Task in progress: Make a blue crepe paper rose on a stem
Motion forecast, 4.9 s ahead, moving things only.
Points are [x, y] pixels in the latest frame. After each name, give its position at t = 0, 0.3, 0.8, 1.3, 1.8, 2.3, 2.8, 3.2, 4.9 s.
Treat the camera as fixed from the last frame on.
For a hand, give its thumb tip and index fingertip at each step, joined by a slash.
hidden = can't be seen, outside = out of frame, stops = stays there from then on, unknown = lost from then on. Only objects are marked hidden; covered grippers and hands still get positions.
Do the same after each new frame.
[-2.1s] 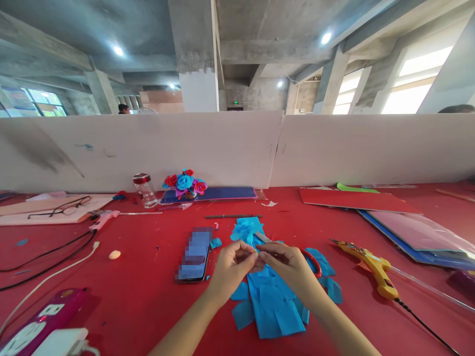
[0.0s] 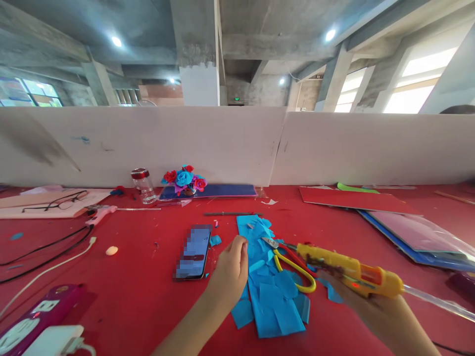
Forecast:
blue crepe paper rose on a stem: [258, 232] [260, 232] [261, 233] [261, 234] [260, 233] [261, 235] [261, 235] [261, 235] [242, 222]
yellow hot glue gun: [349, 271] [327, 267] [318, 265] [315, 264] [315, 265] [313, 265] [312, 264] [308, 266] [344, 288]
left hand: [245, 246]/[249, 251] [246, 248]/[251, 254] [248, 249]/[252, 255] [247, 249]/[250, 256] [250, 248]/[252, 256] [256, 249]/[254, 258] [257, 250]/[255, 258] [256, 251]/[254, 258] [245, 242]/[244, 243]
right hand: [325, 270]/[318, 266] [308, 269]/[301, 258] [306, 270]/[304, 268] [303, 269]/[302, 269] [303, 267]/[301, 266] [297, 265]/[296, 264] [296, 265]/[295, 265] [294, 267]/[294, 265] [320, 278]/[316, 272]

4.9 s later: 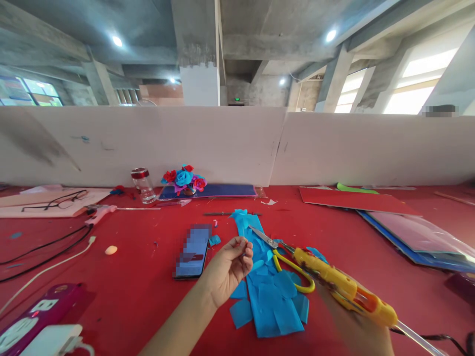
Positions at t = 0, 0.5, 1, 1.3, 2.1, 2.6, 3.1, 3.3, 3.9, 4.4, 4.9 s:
blue crepe paper rose on a stem: [242, 222] [254, 237] [258, 237] [261, 238] [265, 241] stops
yellow hot glue gun: [343, 288] [332, 284] [322, 281] [317, 280] [319, 277] [319, 276] [319, 277] [318, 278] [320, 278] stops
left hand: [244, 241]/[243, 243] [250, 252]/[251, 251] [249, 250]/[247, 250] [259, 253]/[255, 257] [257, 257]/[255, 257] [255, 258]/[253, 259] stops

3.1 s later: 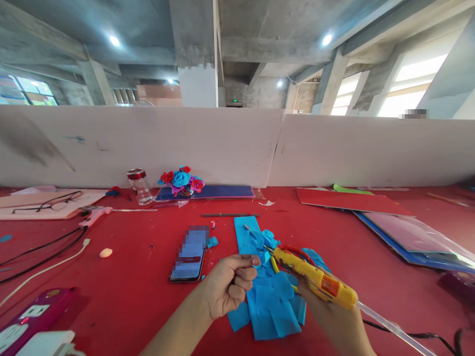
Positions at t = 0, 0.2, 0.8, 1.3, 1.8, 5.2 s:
blue crepe paper rose on a stem: [263, 243] [263, 244] [263, 244] [263, 243] [264, 244] [235, 233]
yellow hot glue gun: [316, 278] [315, 280] [317, 280] [316, 279] [318, 281] [378, 263]
left hand: [253, 260]/[250, 261] [253, 261]/[249, 261] [252, 260]/[249, 259] [252, 261]/[249, 260] [253, 262]/[248, 261] [239, 239]/[240, 246]
right hand: [300, 280]/[301, 271] [301, 281]/[300, 275] [299, 280]/[300, 271] [300, 277]/[300, 268] [299, 278]/[298, 272] [299, 274]/[291, 264]

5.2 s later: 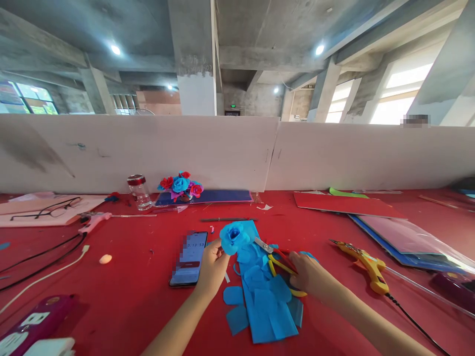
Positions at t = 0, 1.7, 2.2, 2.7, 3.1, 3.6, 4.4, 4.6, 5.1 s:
blue crepe paper rose on a stem: [234, 237] [239, 252] stops
scissors with red and yellow handles: [275, 256] hidden [266, 299] [261, 296] [257, 295] stops
left hand: [237, 243]/[239, 250] [226, 252]/[234, 259] [226, 253]/[235, 256] [224, 249]/[233, 254] [222, 250]/[231, 251] [222, 250]/[232, 249] stops

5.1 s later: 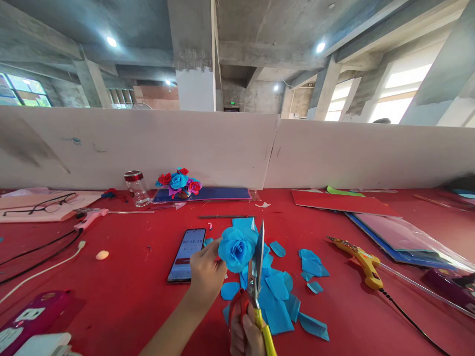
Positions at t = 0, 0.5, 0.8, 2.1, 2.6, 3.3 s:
right hand: [242, 310]/[236, 318] [238, 316]/[232, 308] [240, 308]/[234, 318] [237, 315]/[230, 313] [236, 310]/[230, 305] [239, 309]/[233, 316]

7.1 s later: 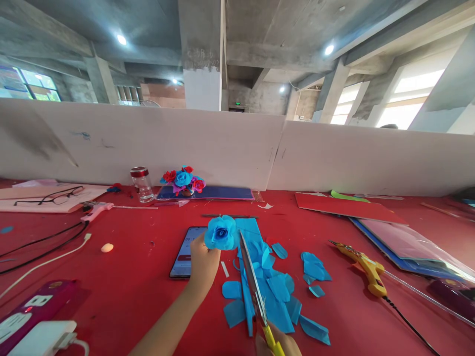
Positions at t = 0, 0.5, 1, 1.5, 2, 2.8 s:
blue crepe paper rose on a stem: [221, 233] [220, 235] [231, 240] [239, 246] [238, 246] [251, 263]
scissors with red and yellow handles: hidden hidden [289, 279] [293, 250] [287, 248] [288, 253]
left hand: [219, 235]/[210, 250] [220, 237]/[212, 249] [221, 239]/[222, 252] [231, 242]/[232, 256] [230, 242]/[224, 259] [247, 258]/[239, 273]

